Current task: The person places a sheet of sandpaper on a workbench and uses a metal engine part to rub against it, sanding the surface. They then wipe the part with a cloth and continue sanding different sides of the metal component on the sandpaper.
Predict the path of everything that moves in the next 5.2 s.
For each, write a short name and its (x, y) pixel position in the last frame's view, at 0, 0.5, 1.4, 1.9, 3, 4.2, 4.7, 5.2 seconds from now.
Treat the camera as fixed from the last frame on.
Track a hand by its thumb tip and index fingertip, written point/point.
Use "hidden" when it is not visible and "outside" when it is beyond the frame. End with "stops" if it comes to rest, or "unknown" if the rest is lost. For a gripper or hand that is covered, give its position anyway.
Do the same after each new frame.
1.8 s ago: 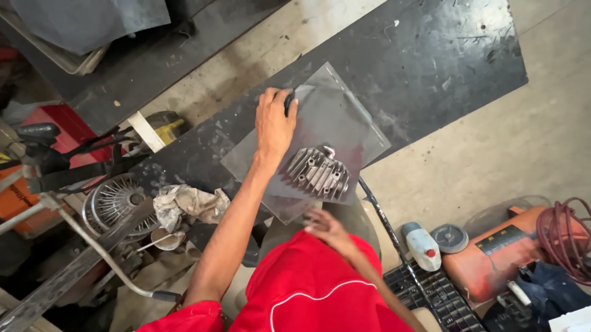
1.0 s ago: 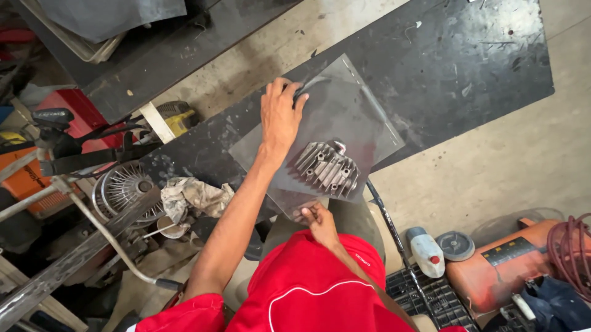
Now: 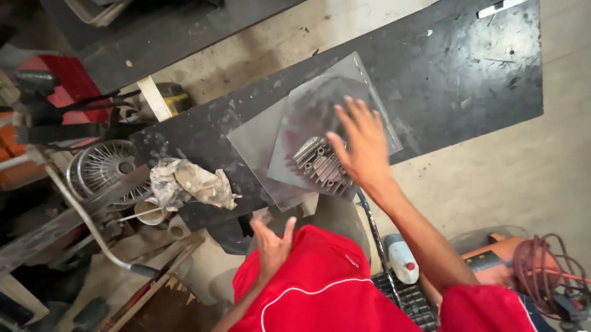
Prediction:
dark gray sandpaper sheet: (323, 136) (324, 134) (335, 132) (332, 132) (338, 137) (335, 142) stops
left hand: (293, 220)/(275, 217) (288, 207)/(296, 205) (297, 99)/(289, 84) (305, 110)/(289, 89) (309, 109)/(291, 92) (305, 109)/(303, 85) (313, 95)/(313, 83) (309, 92)/(310, 90)
right hand: (324, 132)/(332, 105) (303, 126)/(314, 97) (389, 148)/(404, 136) (380, 130)/(398, 139) (378, 169)/(381, 174) (366, 176)/(364, 170) stops

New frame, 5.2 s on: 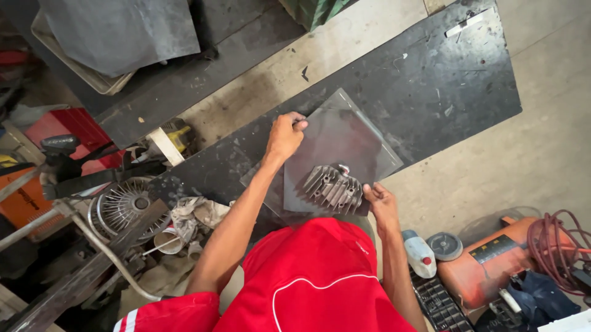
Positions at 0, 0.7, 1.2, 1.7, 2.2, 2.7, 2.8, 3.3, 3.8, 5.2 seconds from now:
finned metal cylinder head: (333, 187) (333, 187) (333, 187) (333, 187) (333, 187) (333, 187) (333, 187) (322, 190) (329, 183) (327, 164)
dark gray sandpaper sheet: (333, 161) (329, 161) (333, 162) (330, 161) (328, 159) (326, 162) (326, 163) (316, 162) stops
left hand: (304, 125)/(304, 122) (301, 126)/(303, 122) (305, 125)/(306, 121) (302, 125)/(309, 111) (299, 125)/(296, 121) (297, 125)/(281, 103) (297, 126)/(283, 106) (293, 229)/(292, 230) (301, 227)/(298, 226) (276, 161)/(251, 158)
right hand: (366, 188)/(365, 186) (359, 126)/(367, 114) (364, 120)/(363, 118) (361, 119)/(359, 112) (358, 115)/(360, 114) (352, 115)/(365, 107) (351, 115)/(364, 103) (316, 203)/(327, 175) (323, 192)/(325, 169) (306, 178)/(318, 149)

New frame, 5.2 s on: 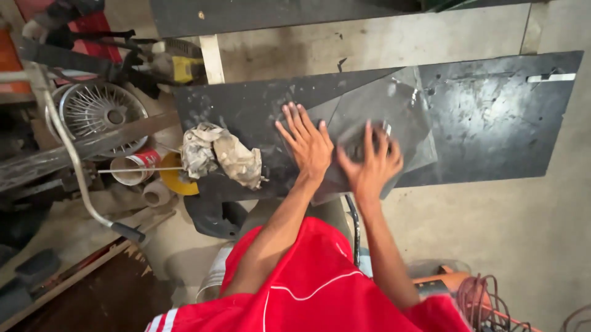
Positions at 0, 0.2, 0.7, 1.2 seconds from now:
finned metal cylinder head: (371, 148) (393, 124) (374, 139) (374, 149)
right hand: (340, 154)/(369, 130) (360, 122)/(395, 100) (341, 140)/(381, 120) (354, 140)/(375, 120)

